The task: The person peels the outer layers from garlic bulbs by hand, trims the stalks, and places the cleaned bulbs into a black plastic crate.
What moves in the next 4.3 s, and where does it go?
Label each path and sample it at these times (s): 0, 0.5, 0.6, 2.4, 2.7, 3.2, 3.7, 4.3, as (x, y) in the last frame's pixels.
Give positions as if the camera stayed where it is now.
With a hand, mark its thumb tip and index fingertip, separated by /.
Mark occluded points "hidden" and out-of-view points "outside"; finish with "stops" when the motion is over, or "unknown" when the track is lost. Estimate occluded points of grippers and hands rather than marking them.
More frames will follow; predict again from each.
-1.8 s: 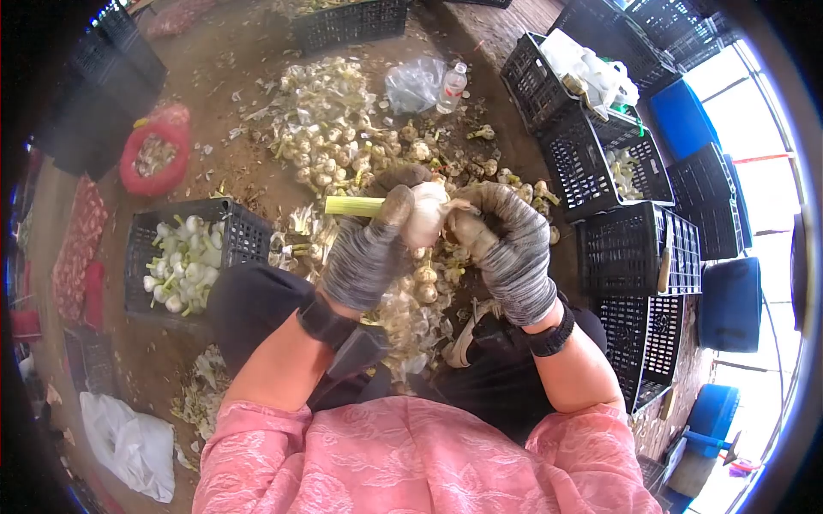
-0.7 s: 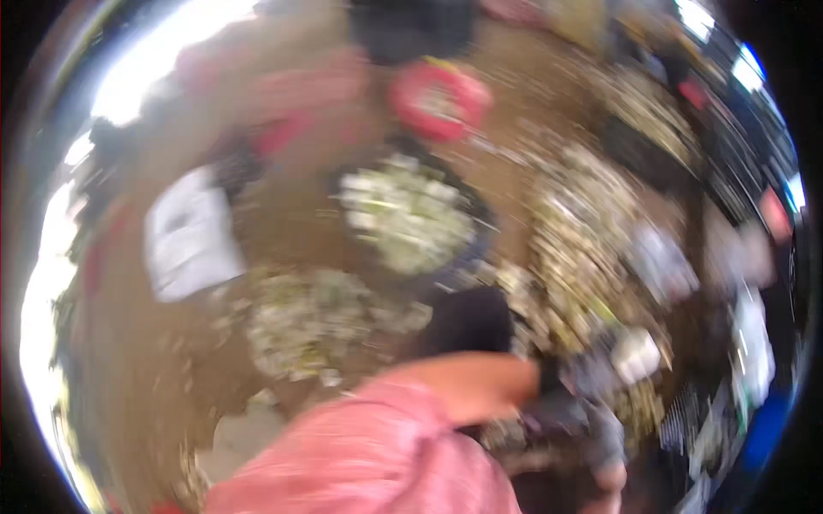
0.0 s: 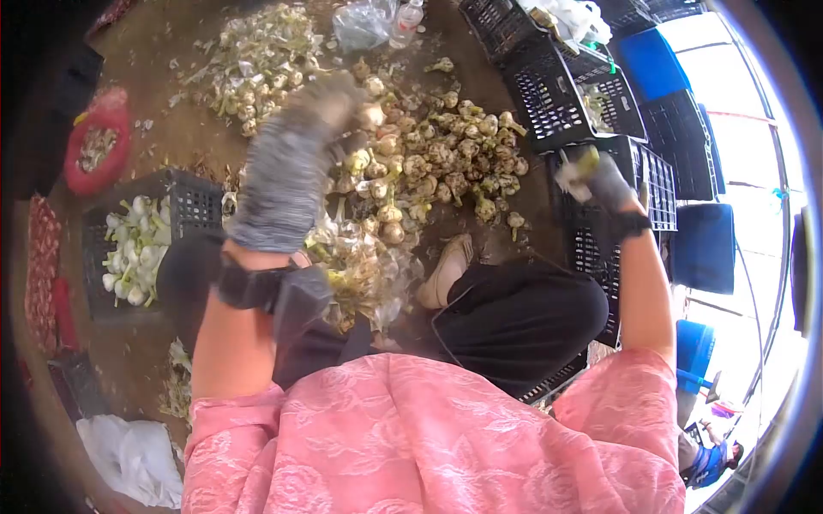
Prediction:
garlic bulb with green stalk: hidden hidden hidden (388, 152) (388, 159) (366, 149) (388, 169) (403, 171)
left hand: (357, 114)/(364, 94) (248, 59)/(263, 91) (245, 64)/(267, 81) (393, 161)/(391, 122) (377, 158)/(406, 138) (380, 198)/(373, 105) (377, 161)/(398, 132) (408, 200)/(384, 120)
right hand: (566, 181)/(566, 167) (414, 185)/(415, 168) (384, 173)/(390, 166) (453, 173)/(444, 149) (487, 160)/(462, 147) (435, 243)/(415, 193) (440, 171)/(443, 160) (447, 171)/(444, 152)

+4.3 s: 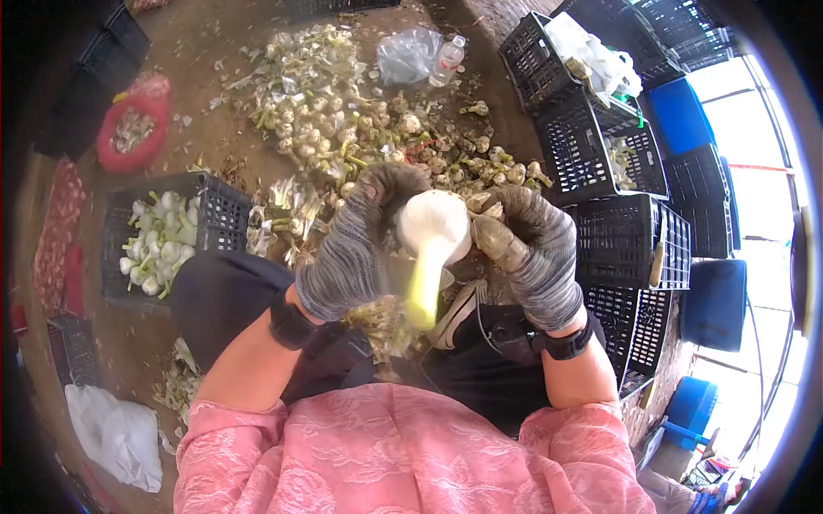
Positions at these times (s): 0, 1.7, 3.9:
garlic bulb with green stalk: (433, 227) (414, 214) (118, 279)
left hand: (435, 256)/(421, 174) (393, 239)/(415, 194) (163, 311)/(160, 304)
right hand: (474, 233)/(473, 213) (449, 235)/(453, 213) (157, 354)/(135, 314)

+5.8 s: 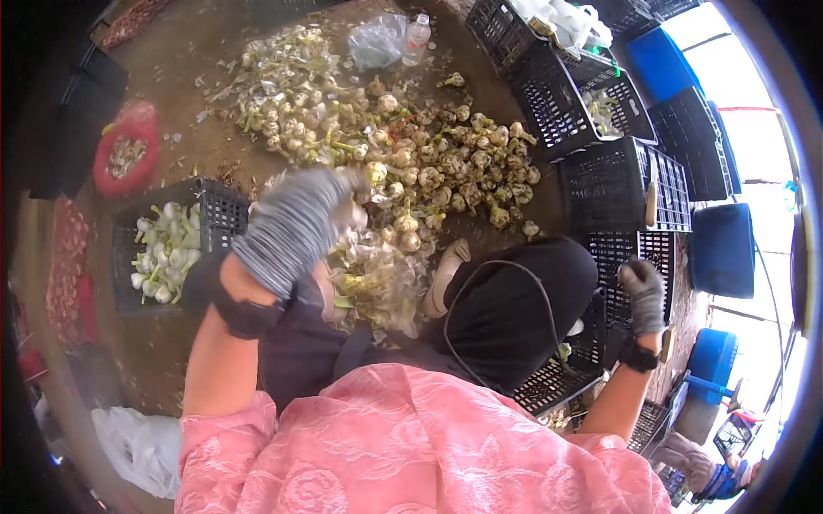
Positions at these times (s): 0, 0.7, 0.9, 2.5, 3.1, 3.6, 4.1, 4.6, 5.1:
garlic bulb with green stalk: hidden hidden (332, 142) hidden hidden (575, 370) (537, 321) stops
left hand: (359, 210)/(353, 195) (292, 140)/(280, 120) (318, 156)/(289, 101) (610, 344)/(633, 331) unknown
right hand: (622, 267)/(626, 259) (369, 158)/(367, 157) (361, 126)/(346, 123) (604, 291)/(607, 283) unknown

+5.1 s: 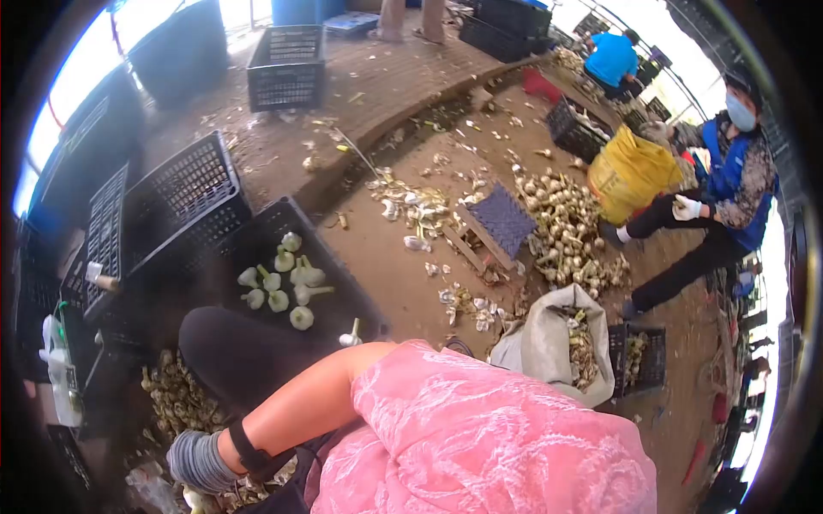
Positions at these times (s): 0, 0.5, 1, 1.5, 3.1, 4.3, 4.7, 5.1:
garlic bulb with green stalk: (199, 499) (194, 506) (188, 513) (207, 510) hidden hidden hidden hidden
left hand: (208, 463)/(178, 454) (201, 454)/(176, 448) outside/(165, 511) outside/(206, 502) outside outside outside outside
right hand: (209, 480)/(202, 471) (181, 470)/(173, 459) (183, 421)/(183, 426) (229, 513)/(194, 506) (222, 385)/(214, 376) outside outside outside

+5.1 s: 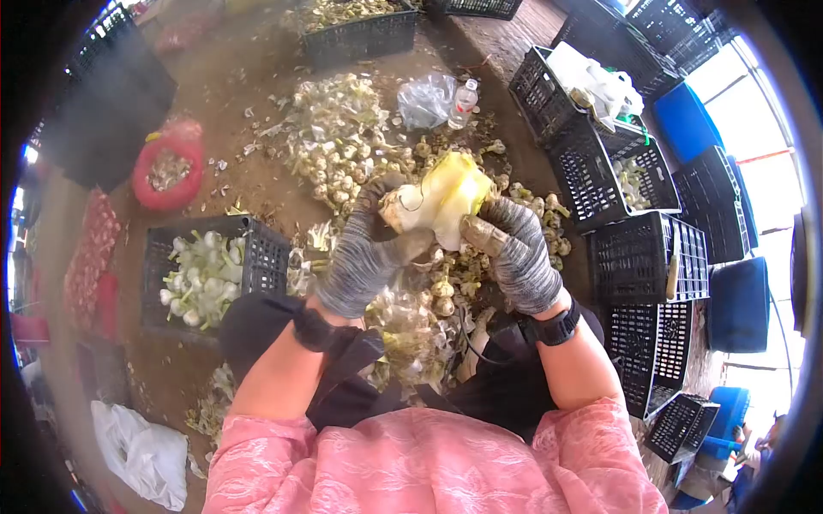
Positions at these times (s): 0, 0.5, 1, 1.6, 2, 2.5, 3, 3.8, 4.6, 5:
garlic bulb with thick yellowish stalk: (418, 208) (403, 206) (389, 205) (410, 232) (395, 265) (389, 224) (326, 183) (510, 257) (584, 277) (607, 406)
left hand: (429, 240)/(415, 178) (404, 217)/(402, 178) (397, 238)/(391, 175) (438, 251)/(437, 214) (440, 269)/(451, 246) (347, 207)/(407, 189) (294, 168)/(337, 141) (479, 248)/(484, 232) (471, 287)/(485, 278) (401, 346)/(415, 316)
right hand: (468, 229)/(455, 206) (481, 245)/(458, 216) (451, 283)/(444, 260) (477, 235)/(474, 211) (522, 248)/(486, 194) (561, 199)/(524, 179) (515, 297)/(483, 251) (547, 265)/(527, 228) (640, 295)/(614, 262) (642, 395)/(634, 394)

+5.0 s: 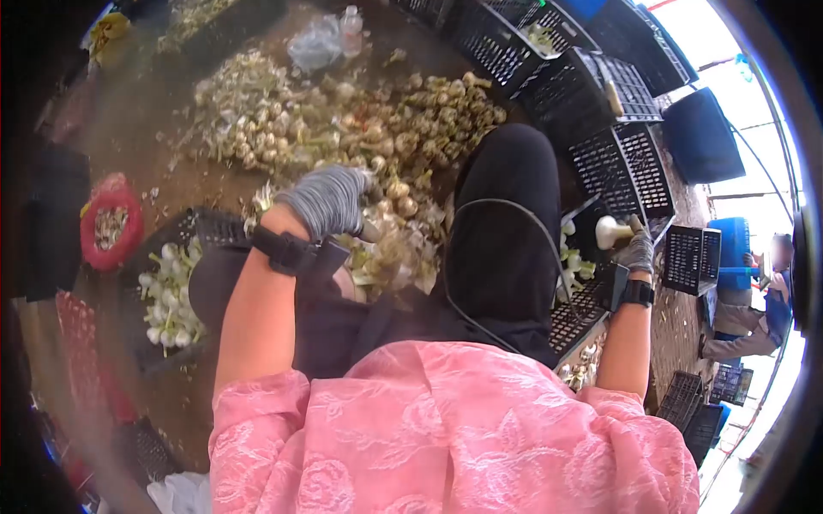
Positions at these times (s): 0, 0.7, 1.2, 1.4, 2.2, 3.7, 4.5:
garlic bulb with brownish skin: hidden hidden hidden hidden hidden (273, 59) (310, 108)
bunch of loose garlic skins: (392, 257) (379, 274) (367, 276) (366, 263) (356, 271) hidden hidden
left hand: (367, 227)/(369, 196) (139, 231)/(134, 209) (258, 300)/(246, 292) (301, 251)/(294, 244) (348, 266)/(343, 261) (303, 74)/(251, 25) (346, 124)/(317, 91)
right hand: (636, 209)/(628, 211) (364, 256)/(344, 226) (369, 294)/(364, 279) (408, 223)/(422, 216) (373, 272)/(372, 266) (293, 54)/(266, 75) (329, 99)/(310, 88)

